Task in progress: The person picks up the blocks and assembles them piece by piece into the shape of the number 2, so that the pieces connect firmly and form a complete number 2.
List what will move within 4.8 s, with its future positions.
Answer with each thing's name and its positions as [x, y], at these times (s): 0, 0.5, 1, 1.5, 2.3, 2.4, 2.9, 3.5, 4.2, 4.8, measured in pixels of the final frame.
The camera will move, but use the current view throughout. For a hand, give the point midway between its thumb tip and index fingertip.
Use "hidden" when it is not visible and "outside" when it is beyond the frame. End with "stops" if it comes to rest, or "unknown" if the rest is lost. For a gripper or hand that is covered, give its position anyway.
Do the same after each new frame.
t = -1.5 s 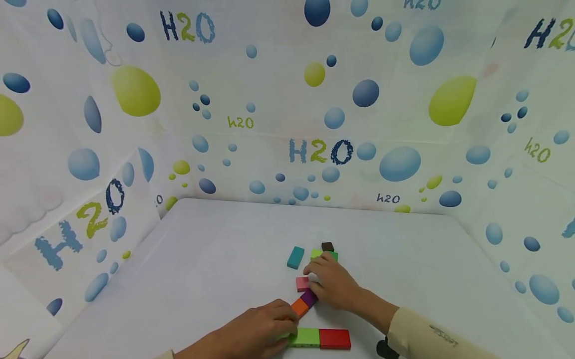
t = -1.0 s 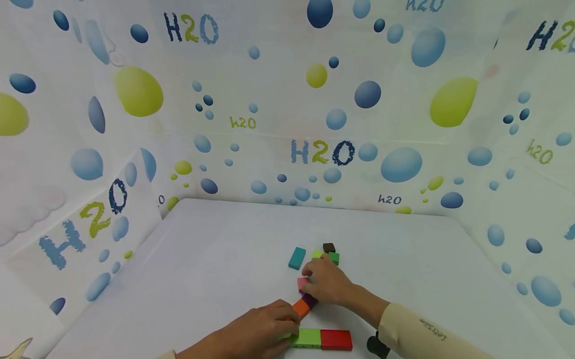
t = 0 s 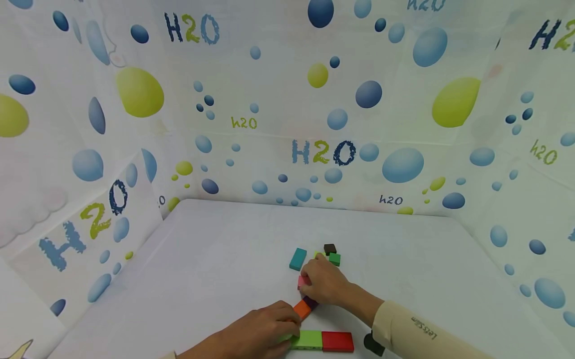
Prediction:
small pink block: [303, 282] [311, 275] [325, 273] [329, 278] [329, 280] stops
right hand: [294, 284] [301, 276] [316, 274] [319, 278] [319, 280] [319, 280] [319, 278] [322, 266] [328, 257] [330, 257]

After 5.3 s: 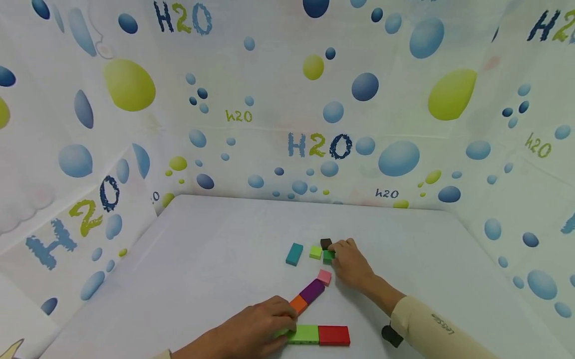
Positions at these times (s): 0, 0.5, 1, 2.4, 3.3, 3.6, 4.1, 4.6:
right hand: [324, 253] [320, 257] [321, 261] [321, 263] [321, 258] [318, 253] [314, 249] [311, 249]

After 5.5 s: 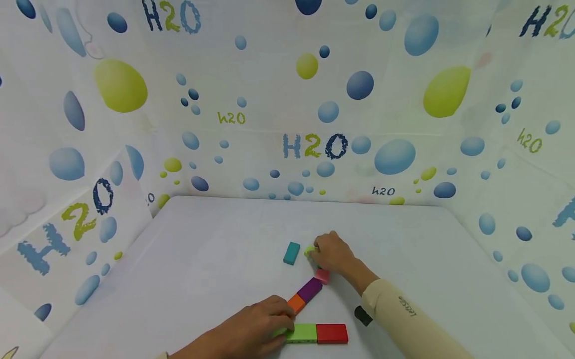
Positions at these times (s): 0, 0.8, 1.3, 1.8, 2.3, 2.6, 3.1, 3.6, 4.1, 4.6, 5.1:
right hand: [306, 252] [311, 248] [313, 249] [317, 249] [317, 251] [318, 251] [317, 252] [316, 252] [318, 249] [305, 245] [287, 250]

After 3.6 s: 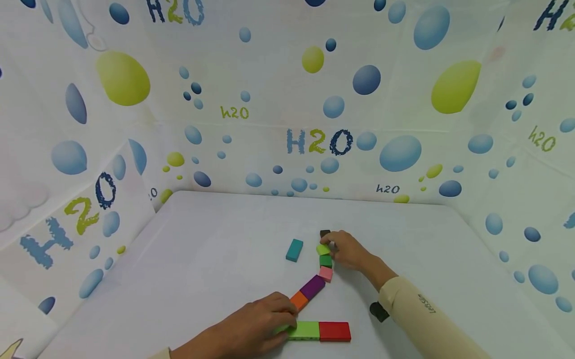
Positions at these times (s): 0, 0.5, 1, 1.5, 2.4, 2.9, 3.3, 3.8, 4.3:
right hand: [319, 249] [321, 246] [308, 242] [290, 247] [294, 251] [297, 250] [301, 246] stops

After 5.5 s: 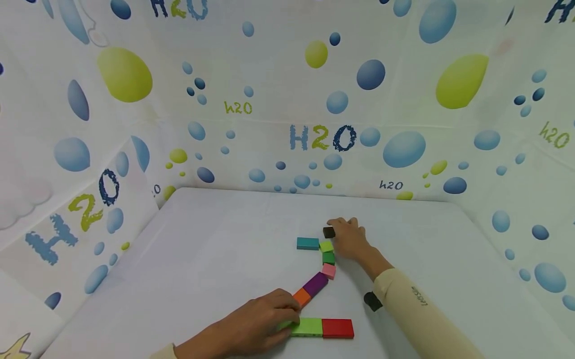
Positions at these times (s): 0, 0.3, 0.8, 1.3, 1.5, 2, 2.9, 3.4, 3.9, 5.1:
small dark brown block: [329, 232] [329, 232] [327, 233] [321, 228] [312, 230] [293, 236] [288, 243] stops
right hand: [325, 230] [324, 232] [323, 233] [316, 228] [307, 230] [289, 235] [284, 242] stops

